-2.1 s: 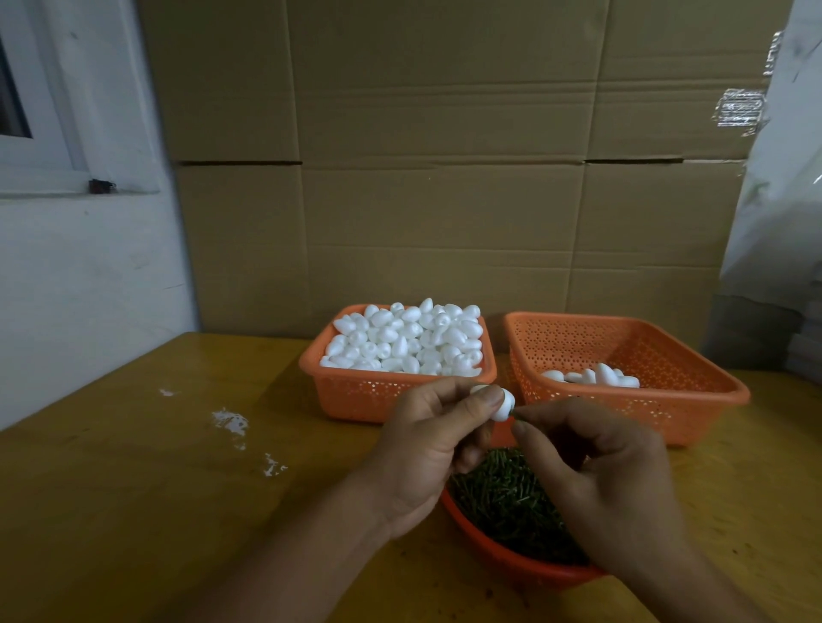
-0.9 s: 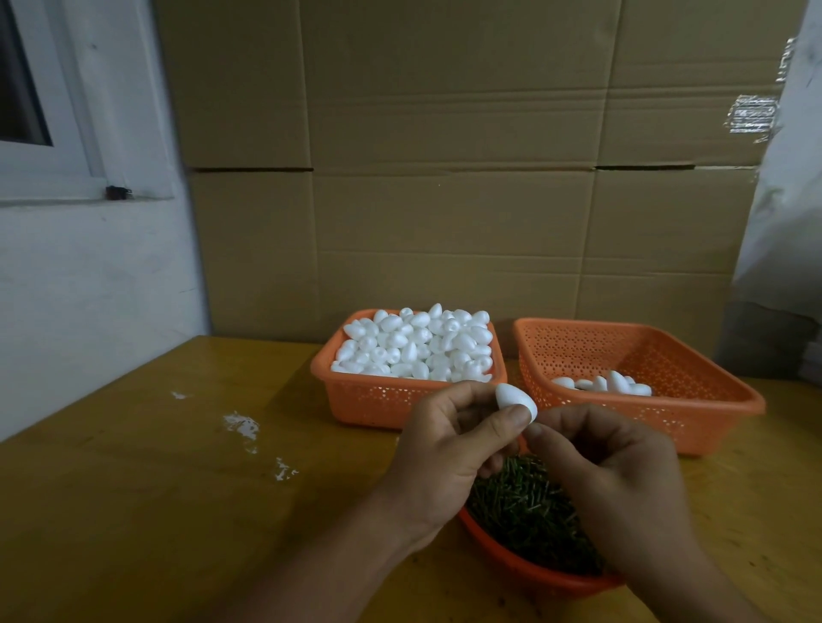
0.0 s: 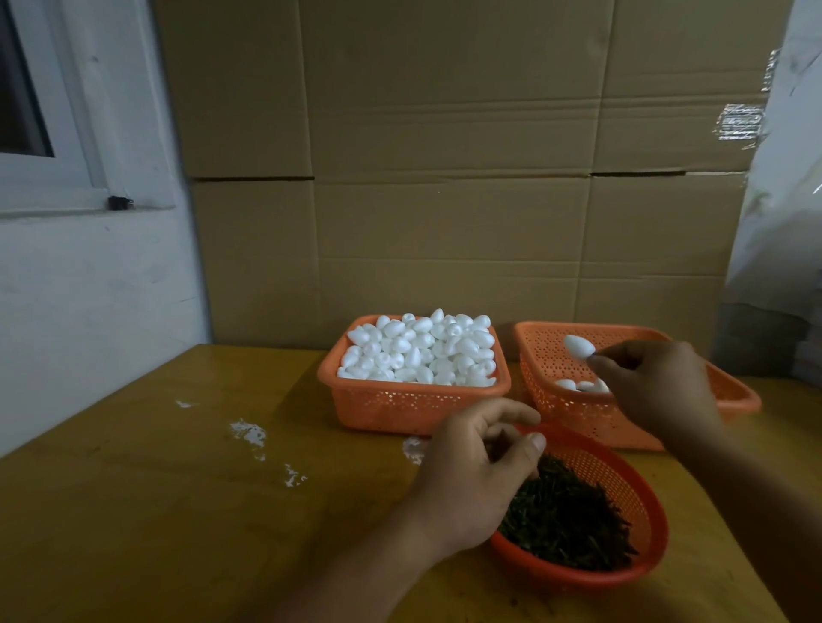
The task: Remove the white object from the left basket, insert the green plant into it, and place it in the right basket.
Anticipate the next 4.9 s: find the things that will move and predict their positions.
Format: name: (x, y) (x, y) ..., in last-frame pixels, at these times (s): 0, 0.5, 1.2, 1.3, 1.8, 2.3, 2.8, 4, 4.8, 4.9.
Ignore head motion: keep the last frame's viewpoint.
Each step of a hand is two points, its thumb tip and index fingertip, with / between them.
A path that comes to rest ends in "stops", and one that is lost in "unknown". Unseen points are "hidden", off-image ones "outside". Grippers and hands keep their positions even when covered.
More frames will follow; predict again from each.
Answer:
white foam egg: (579, 347) (583, 382) (591, 382) stops
white foam egg: hidden hidden hidden hidden hidden hidden (454, 338) (513, 420) (493, 411) (493, 412)
left hand: (541, 436)/(544, 417) (545, 437)/(550, 424) (442, 365)/(466, 361) (431, 346)/(442, 354) (441, 369)/(426, 336) (431, 361)/(430, 343) (452, 348)/(456, 332) (521, 434)/(530, 409) (489, 396)/(512, 412) (488, 394)/(512, 415)
right hand: (589, 358)/(586, 366) (577, 380)/(613, 394) (549, 447)/(540, 442) (544, 450)/(537, 443) (543, 464)/(538, 454) (540, 467)/(536, 460) (537, 495)/(522, 468) (533, 503)/(539, 511) (556, 419)/(552, 418) (560, 419)/(554, 417)

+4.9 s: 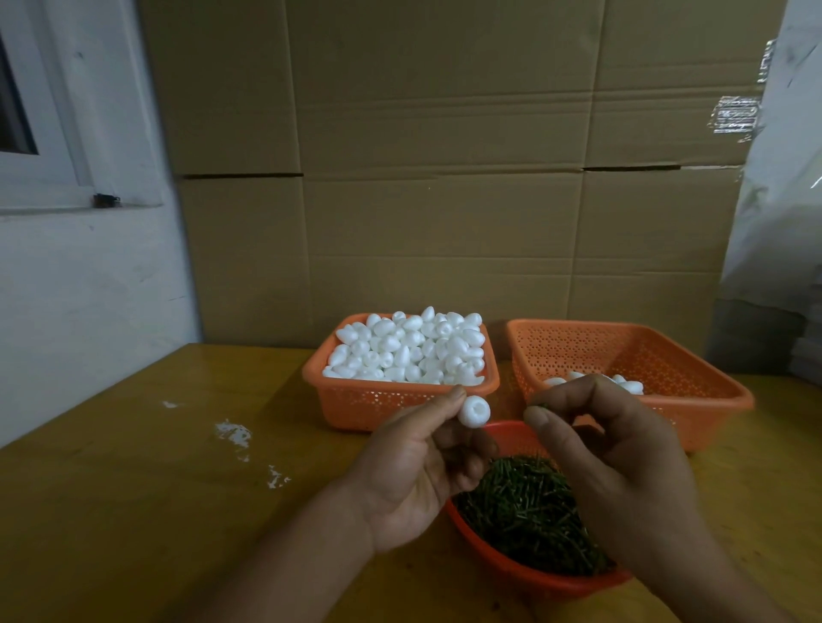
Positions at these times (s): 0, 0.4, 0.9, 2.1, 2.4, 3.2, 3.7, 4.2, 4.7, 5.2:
white foam egg: (474, 412) (479, 416) (488, 424) (496, 410) (496, 411) (558, 351) (614, 348) (608, 373) stops
green plant stem: (528, 405) (503, 419) (502, 427) (511, 430) (529, 412) (570, 370) (587, 372) (602, 374) (617, 376) (617, 376)
left hand: (470, 393)/(493, 414) (476, 394)/(497, 419) (488, 403)/(505, 431) (501, 411)/(511, 423) (505, 408)/(516, 421) (518, 444)/(517, 413) (528, 454)/(522, 436) (498, 440)/(500, 432) (441, 332)/(438, 344) (471, 332)/(458, 351)
right hand: (539, 419)/(533, 417) (516, 438)/(517, 433) (507, 442)/(506, 442) (504, 441)/(501, 447) (497, 443)/(493, 439) (567, 373)/(559, 381) (618, 351)/(627, 368) (626, 363)/(637, 386) (536, 425)/(549, 446) (534, 441)/(553, 458)

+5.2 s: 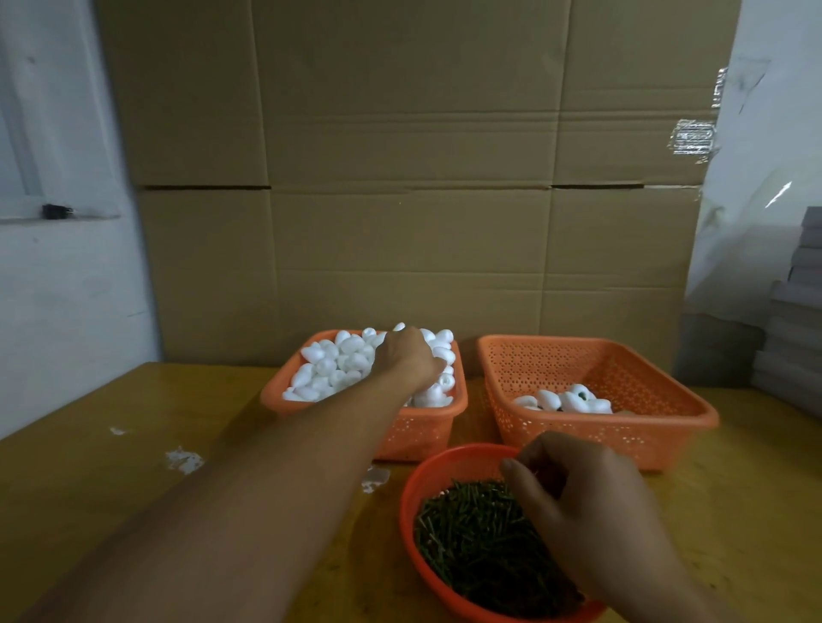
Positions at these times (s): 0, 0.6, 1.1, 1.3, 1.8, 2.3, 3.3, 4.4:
white foam egg: hidden (424, 350) (462, 446) (464, 459) (451, 445) (445, 422) (454, 437) (450, 441)
left hand: (440, 350)/(427, 370) (426, 350)/(430, 336) (465, 474)/(486, 431) (475, 475)/(484, 451) (447, 424)/(474, 431) (446, 434)/(461, 417) (457, 449)/(472, 428) (464, 450)/(475, 430)
right hand: (498, 468)/(517, 486) (495, 466)/(515, 487) (499, 464)/(516, 486) (488, 495)/(499, 512) (461, 544)/(486, 539) (485, 532)/(493, 539) (498, 455)/(488, 438) (477, 460)/(467, 445)

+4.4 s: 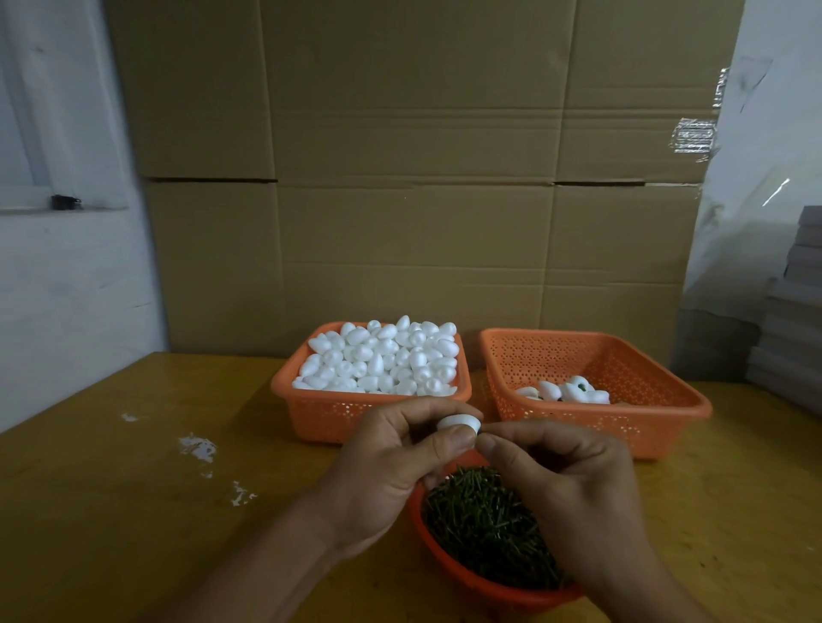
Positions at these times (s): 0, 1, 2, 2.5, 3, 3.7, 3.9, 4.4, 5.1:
white foam egg: (459, 425) (464, 405) (468, 396) (471, 398) (490, 388) (519, 356) (525, 353) (544, 339) (556, 353)
green plant stem: (482, 430) (481, 424) hidden hidden (496, 412) (526, 377) (531, 373) (551, 356) (566, 363)
left hand: (473, 434)/(482, 416) (473, 425)/(478, 383) (485, 404)/(486, 419) (482, 407)/(496, 419) (482, 432)/(476, 421) (491, 457)/(473, 463) (497, 464)/(476, 466) (500, 469)/(478, 473) (500, 472)/(477, 471)
right hand: (485, 443)/(476, 429) (477, 448)/(461, 438) (478, 454)/(454, 436) (480, 447)/(459, 434) (496, 428)/(480, 416) (529, 386)/(522, 379) (534, 381)/(528, 374) (554, 360)/(551, 352) (569, 364)/(562, 368)

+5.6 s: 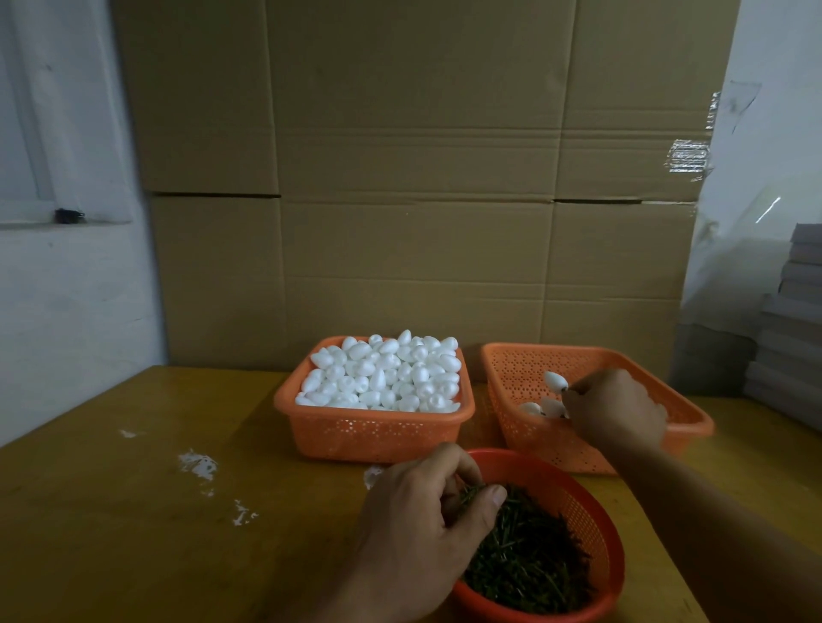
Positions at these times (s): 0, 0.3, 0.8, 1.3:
white foam egg: (555, 382) (557, 388) (573, 393) hidden

